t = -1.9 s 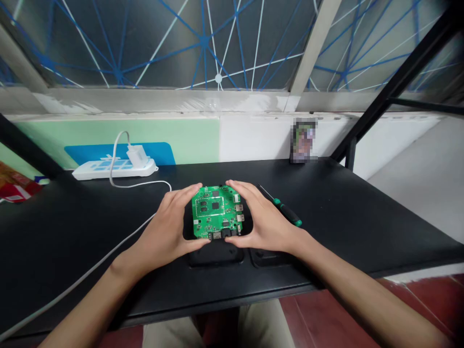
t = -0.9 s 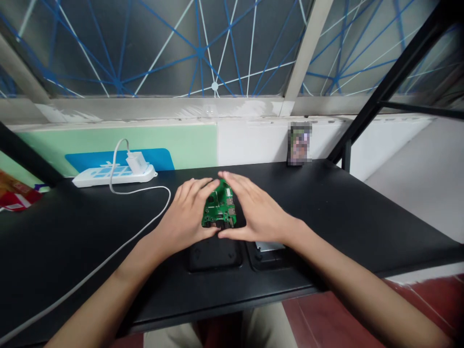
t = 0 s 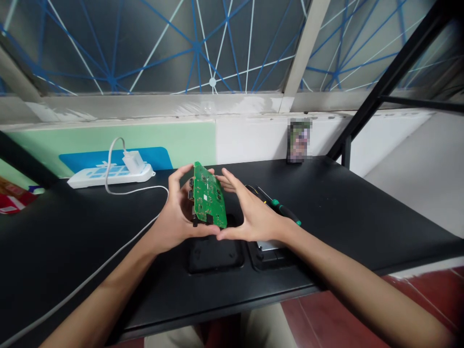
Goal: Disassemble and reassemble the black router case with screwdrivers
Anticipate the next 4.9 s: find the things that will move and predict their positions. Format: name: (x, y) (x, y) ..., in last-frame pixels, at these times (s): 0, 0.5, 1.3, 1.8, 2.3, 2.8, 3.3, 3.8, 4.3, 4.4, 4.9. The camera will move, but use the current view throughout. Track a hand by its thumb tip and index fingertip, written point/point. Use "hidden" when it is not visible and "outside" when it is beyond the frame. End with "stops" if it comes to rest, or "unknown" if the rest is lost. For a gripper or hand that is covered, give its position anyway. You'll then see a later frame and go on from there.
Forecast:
left hand: (223, 222)/(195, 165) (224, 223)/(197, 168) (211, 219)/(208, 171) (209, 214)/(206, 172) (209, 215)/(204, 171) (209, 215)/(204, 172) (208, 215)/(204, 173) (209, 215)/(206, 172) (207, 216)/(202, 170) (206, 217)/(201, 169) (211, 224)/(213, 176)
right hand: (219, 244)/(224, 166) (220, 233)/(228, 163) (227, 219)/(224, 165) (226, 221)/(222, 169) (226, 220)/(223, 169) (225, 219)/(224, 166) (225, 220)/(224, 166) (225, 219)/(223, 167) (227, 219)/(227, 164) (228, 220)/(227, 163) (221, 226)/(219, 172)

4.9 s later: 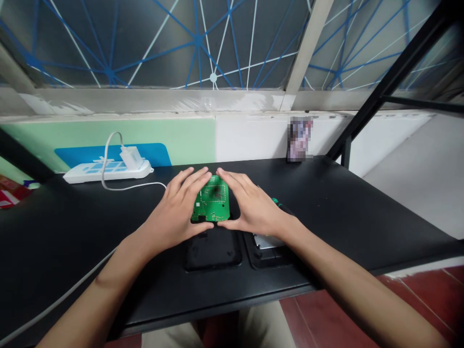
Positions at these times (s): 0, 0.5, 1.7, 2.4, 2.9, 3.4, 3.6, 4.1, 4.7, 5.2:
left hand: (209, 222)/(212, 173) (210, 221)/(223, 182) (218, 230)/(193, 156) (202, 218)/(204, 166) (200, 213)/(202, 167) (200, 209)/(206, 172) (201, 211)/(208, 173) (200, 212)/(206, 173) (199, 214)/(206, 168) (197, 278)/(183, 203)
right hand: (219, 224)/(218, 169) (217, 229)/(215, 175) (221, 228)/(227, 162) (222, 224)/(221, 166) (236, 206)/(224, 164) (237, 201)/(230, 161) (236, 203)/(230, 161) (235, 203)/(229, 162) (235, 204)/(229, 162) (238, 208)/(237, 159)

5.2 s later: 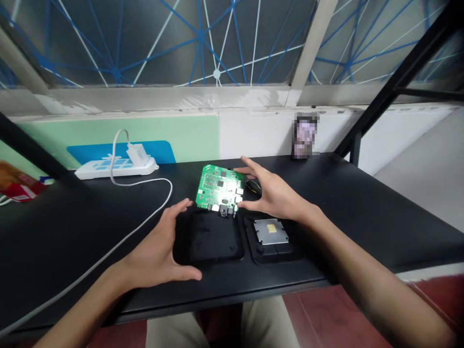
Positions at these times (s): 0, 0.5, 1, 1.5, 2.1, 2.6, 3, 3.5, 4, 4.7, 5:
green circuit board: (220, 190) (214, 214) (211, 228) (211, 232) (209, 233) (210, 235) (210, 236) (208, 244) stops
black router cover with label and metal plate: (272, 235) (272, 235) (272, 235) (272, 235) (272, 235) (272, 235) (272, 235) (272, 235) (272, 235) (268, 236) (249, 199)
left hand: (199, 272)/(187, 199) (204, 268)/(191, 198) (204, 264)/(190, 195) (205, 264)/(200, 203) (206, 267)/(203, 209) (205, 269)/(205, 217) (205, 271)/(205, 216) (207, 263)/(206, 217) (206, 261)/(205, 217) (205, 261)/(200, 205) (206, 260)/(202, 206)
right hand: (240, 204)/(240, 156) (243, 225)/(237, 170) (239, 235)/(226, 181) (238, 243)/(225, 184) (236, 243)/(221, 197) (234, 241)/(221, 199) (233, 232)/(223, 191) (244, 202)/(237, 178) (286, 240)/(273, 202) (286, 256)/(271, 197) (262, 223)/(261, 163)

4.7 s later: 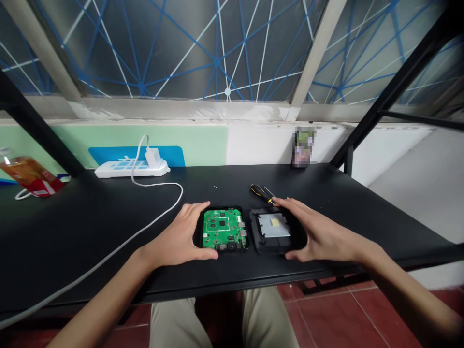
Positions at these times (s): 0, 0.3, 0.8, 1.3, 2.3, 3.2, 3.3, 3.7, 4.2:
black router cover with label and metal plate: (275, 229) (259, 196) (233, 188) (233, 197) (231, 200) (228, 197) stops
left hand: (216, 253)/(211, 204) (217, 253)/(213, 204) (219, 257)/(211, 200) (223, 231)/(216, 177) (223, 227)/(224, 180) (219, 223)/(218, 179) stops
right hand: (289, 252)/(275, 199) (267, 221)/(267, 168) (238, 214)/(240, 164) (239, 225)/(238, 170) (234, 232)/(236, 173) (234, 226)/(240, 165) (234, 227)/(240, 166) stops

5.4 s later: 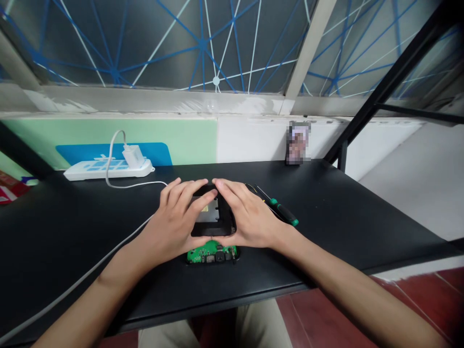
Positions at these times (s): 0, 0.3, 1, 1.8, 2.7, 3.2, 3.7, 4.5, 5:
black router cover with label and metal plate: (210, 211) (206, 206) (201, 207) (206, 204) (214, 220) (215, 229) (215, 232) stops
left hand: (213, 231)/(217, 191) (214, 230)/(208, 182) (216, 246)/(189, 171) (208, 231)/(186, 167) (204, 252)/(204, 192) (203, 261)/(207, 202) (202, 264)/(211, 205) (201, 261)/(211, 209) (200, 263)/(213, 214)
right hand: (212, 241)/(217, 182) (216, 248)/(231, 177) (215, 267)/(221, 171) (224, 243)/(230, 166) (230, 252)/(223, 182) (232, 264)/(218, 194) (232, 270)/(216, 195) stops

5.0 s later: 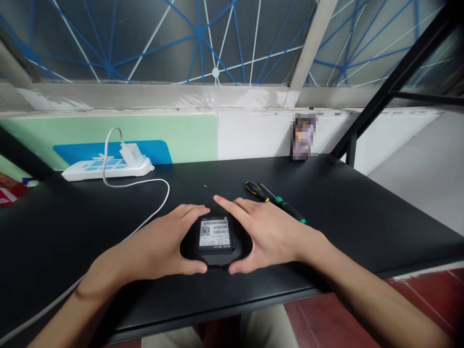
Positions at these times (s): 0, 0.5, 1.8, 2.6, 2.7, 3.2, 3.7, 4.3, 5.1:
black router cover with label and metal plate: (215, 236) (215, 235) (214, 236) (218, 232) (219, 231) (225, 226) (225, 226) (227, 228) (227, 235)
black router case shell: (215, 264) (216, 263) (215, 263) (221, 256) (222, 256) (228, 249) (228, 248) (230, 251) (230, 262)
black and yellow screwdriver: (263, 196) (263, 196) (263, 196) (263, 196) (263, 196) (255, 190) (252, 185) (262, 185) (254, 177)
left hand: (202, 266)/(214, 214) (200, 266)/(212, 211) (200, 268)/(208, 209) (213, 263)/(216, 210) (214, 261)/(216, 207) (223, 254)/(220, 203) (221, 258)/(219, 202) (222, 260)/(221, 203) (150, 169)/(176, 171)
right hand: (232, 273)/(217, 195) (232, 277)/(217, 197) (228, 274)/(219, 197) (233, 206)/(228, 185) (244, 185)/(241, 174) (245, 193)/(246, 178) (248, 186)/(245, 176) (252, 172)/(250, 160) (258, 164)/(270, 151)

